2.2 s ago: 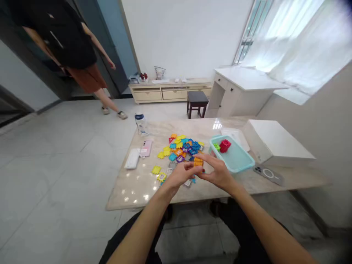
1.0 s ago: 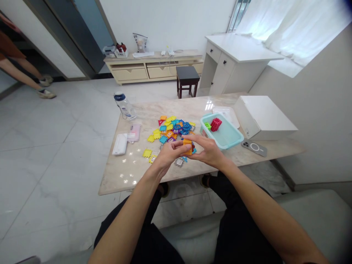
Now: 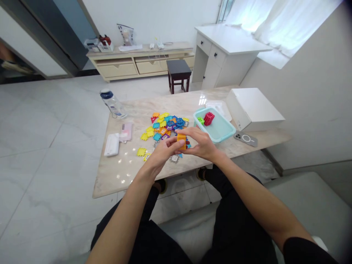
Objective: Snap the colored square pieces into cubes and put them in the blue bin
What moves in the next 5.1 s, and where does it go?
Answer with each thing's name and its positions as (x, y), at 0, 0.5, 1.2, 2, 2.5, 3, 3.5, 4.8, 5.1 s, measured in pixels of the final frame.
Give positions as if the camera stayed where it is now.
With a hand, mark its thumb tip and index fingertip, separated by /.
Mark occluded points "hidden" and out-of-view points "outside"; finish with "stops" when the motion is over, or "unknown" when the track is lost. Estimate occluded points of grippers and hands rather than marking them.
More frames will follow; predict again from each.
stack of orange square pieces: (181, 142) (193, 141) (197, 150) (197, 151) (196, 151) (193, 147) (184, 135) (184, 143) (184, 141)
left hand: (187, 140)/(187, 141) (172, 128)/(173, 133) (160, 127)/(161, 130) (159, 129)/(159, 129) (154, 129)/(155, 130) (152, 131)/(151, 131) (180, 128)/(187, 136) (188, 139)/(190, 144) (186, 137)/(188, 144)
right hand: (178, 151)/(176, 134) (189, 149)/(188, 138) (197, 153)/(198, 147) (198, 154)/(199, 147) (197, 154)/(197, 147) (193, 151)/(194, 146) (180, 144)/(179, 129) (179, 150)/(176, 135) (179, 150)/(176, 132)

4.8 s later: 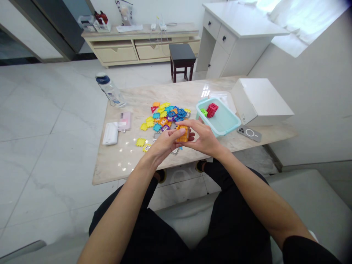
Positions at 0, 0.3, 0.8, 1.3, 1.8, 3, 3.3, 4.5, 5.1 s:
stack of orange square pieces: (183, 134) (183, 133) (183, 135) (182, 134) (191, 131) (198, 144) stops
left hand: (188, 130)/(190, 135) (185, 128)/(187, 136) (188, 132)/(189, 134) (187, 131)/(188, 134) (161, 110)/(158, 115) (146, 115)/(148, 117) (149, 116)/(150, 117) (143, 114)/(144, 116) (129, 115)/(130, 119)
right hand: (178, 142)/(175, 126) (178, 142)/(175, 123) (178, 142)/(173, 126) (178, 142)/(175, 125) (187, 138)/(185, 126) (198, 148)/(197, 142) (197, 150)/(196, 141) (197, 150)/(197, 142) (173, 137)/(174, 136)

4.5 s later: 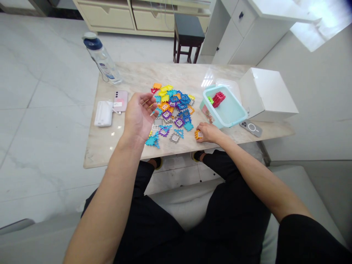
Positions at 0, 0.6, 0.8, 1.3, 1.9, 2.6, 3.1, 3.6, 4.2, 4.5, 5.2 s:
orange square piece: (164, 107) (164, 107) (166, 107) (169, 108) (173, 109) (117, 78) (119, 81) (163, 103) (183, 111) stops
orange square piece: hidden hidden hidden hidden hidden hidden (167, 107) (186, 103) (195, 112) (192, 116) (187, 115)
left hand: (147, 91)/(148, 94) (131, 90)/(131, 94) (137, 95)/(138, 96) (115, 87)/(120, 90) (178, 112)/(173, 112) (117, 73)/(113, 80) (117, 74)/(114, 80) (167, 101)/(159, 101) (192, 112)/(186, 109) (195, 112)/(190, 113) (193, 116)/(187, 111)
right hand: (198, 140)/(198, 132) (175, 124)/(176, 123) (170, 116)/(168, 116) (165, 112)/(165, 113) (173, 113)/(172, 109) (165, 113)/(158, 112) (163, 107)/(166, 110) (188, 103)/(190, 100) (195, 108)/(196, 105) (192, 111)/(194, 107) (190, 113)/(190, 108)

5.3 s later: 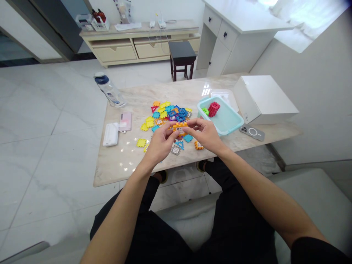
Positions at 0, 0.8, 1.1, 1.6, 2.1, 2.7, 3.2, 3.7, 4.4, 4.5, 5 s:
orange square piece: (178, 127) (181, 132) (183, 134) (184, 132) (186, 130) (200, 143) (201, 144) (201, 145) (201, 145) (201, 145) hidden
orange square piece: (180, 127) (183, 131) (184, 133) (185, 131) (186, 130) (199, 142) (200, 143) (200, 143) (200, 143) (201, 143) hidden
left hand: (183, 131)/(181, 125) (186, 134)/(183, 134) (190, 137)/(187, 136) (190, 135)/(186, 133) (190, 130)/(183, 129) (170, 115)/(171, 123) (171, 115)/(173, 121) (171, 117)/(170, 120) (171, 117)/(171, 121) (171, 116)/(171, 121) (131, 108)/(135, 109)
right hand: (181, 128)/(183, 126) (182, 134)/(183, 132) (183, 135)/(184, 134) (183, 133)/(184, 130) (183, 135)/(181, 125) (197, 147)/(197, 140) (200, 148)/(200, 141) (200, 148)/(200, 141) (200, 149)/(199, 141) (201, 150)/(198, 140) (187, 140)/(186, 134)

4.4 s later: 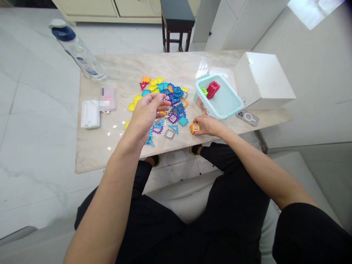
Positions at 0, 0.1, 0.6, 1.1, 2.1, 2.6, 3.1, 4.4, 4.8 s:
pair of orange square pieces: (159, 106) (159, 106) (159, 106) (159, 106) (177, 102) (190, 104) (187, 104) (188, 107) (187, 109)
left hand: (165, 93)/(166, 99) (166, 92)/(165, 98) (109, 74)/(115, 77) (75, 80)/(79, 78) (156, 88)/(159, 94) (189, 101)/(185, 106) (194, 106)/(186, 109) (191, 109)/(194, 108) (194, 118)/(193, 108)
right hand: (195, 133)/(194, 125) (195, 134)/(193, 124) (182, 123)/(181, 117) (161, 113)/(160, 108) (183, 99)/(180, 107) (200, 102)/(196, 102) (188, 108)/(191, 96) (185, 117)/(186, 96) (184, 120)/(184, 98)

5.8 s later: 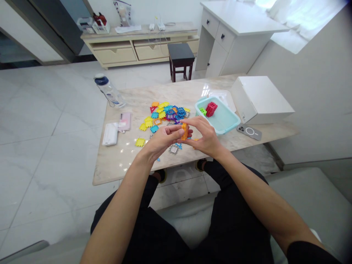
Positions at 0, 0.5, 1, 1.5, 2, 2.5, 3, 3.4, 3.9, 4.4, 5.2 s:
stack of orange square pieces: (196, 144) (196, 144) (196, 144) (196, 144) (192, 145) (192, 145) (192, 145) (190, 142) (182, 131) (195, 143) (194, 145)
pair of orange square pieces: (185, 131) (183, 131) (195, 134) (198, 142) (198, 142) hidden hidden hidden hidden hidden hidden
left hand: (186, 131)/(189, 132) (187, 130)/(187, 131) (174, 121)/(174, 120) (166, 120)/(167, 119) (163, 120)/(165, 119) (163, 120)/(165, 119) (164, 120)/(166, 121) (165, 121)/(167, 121) (179, 122)/(179, 125) (170, 122)/(171, 123) (170, 123)/(172, 123)
right hand: (178, 142)/(178, 122) (179, 141)/(177, 122) (193, 139)/(193, 129) (198, 147)/(198, 139) (198, 147)/(198, 140) (198, 149)/(195, 141) (197, 148)/(196, 143) (196, 147)/(194, 140) (187, 139)/(185, 126) (200, 149)/(196, 143) (200, 150)/(198, 145)

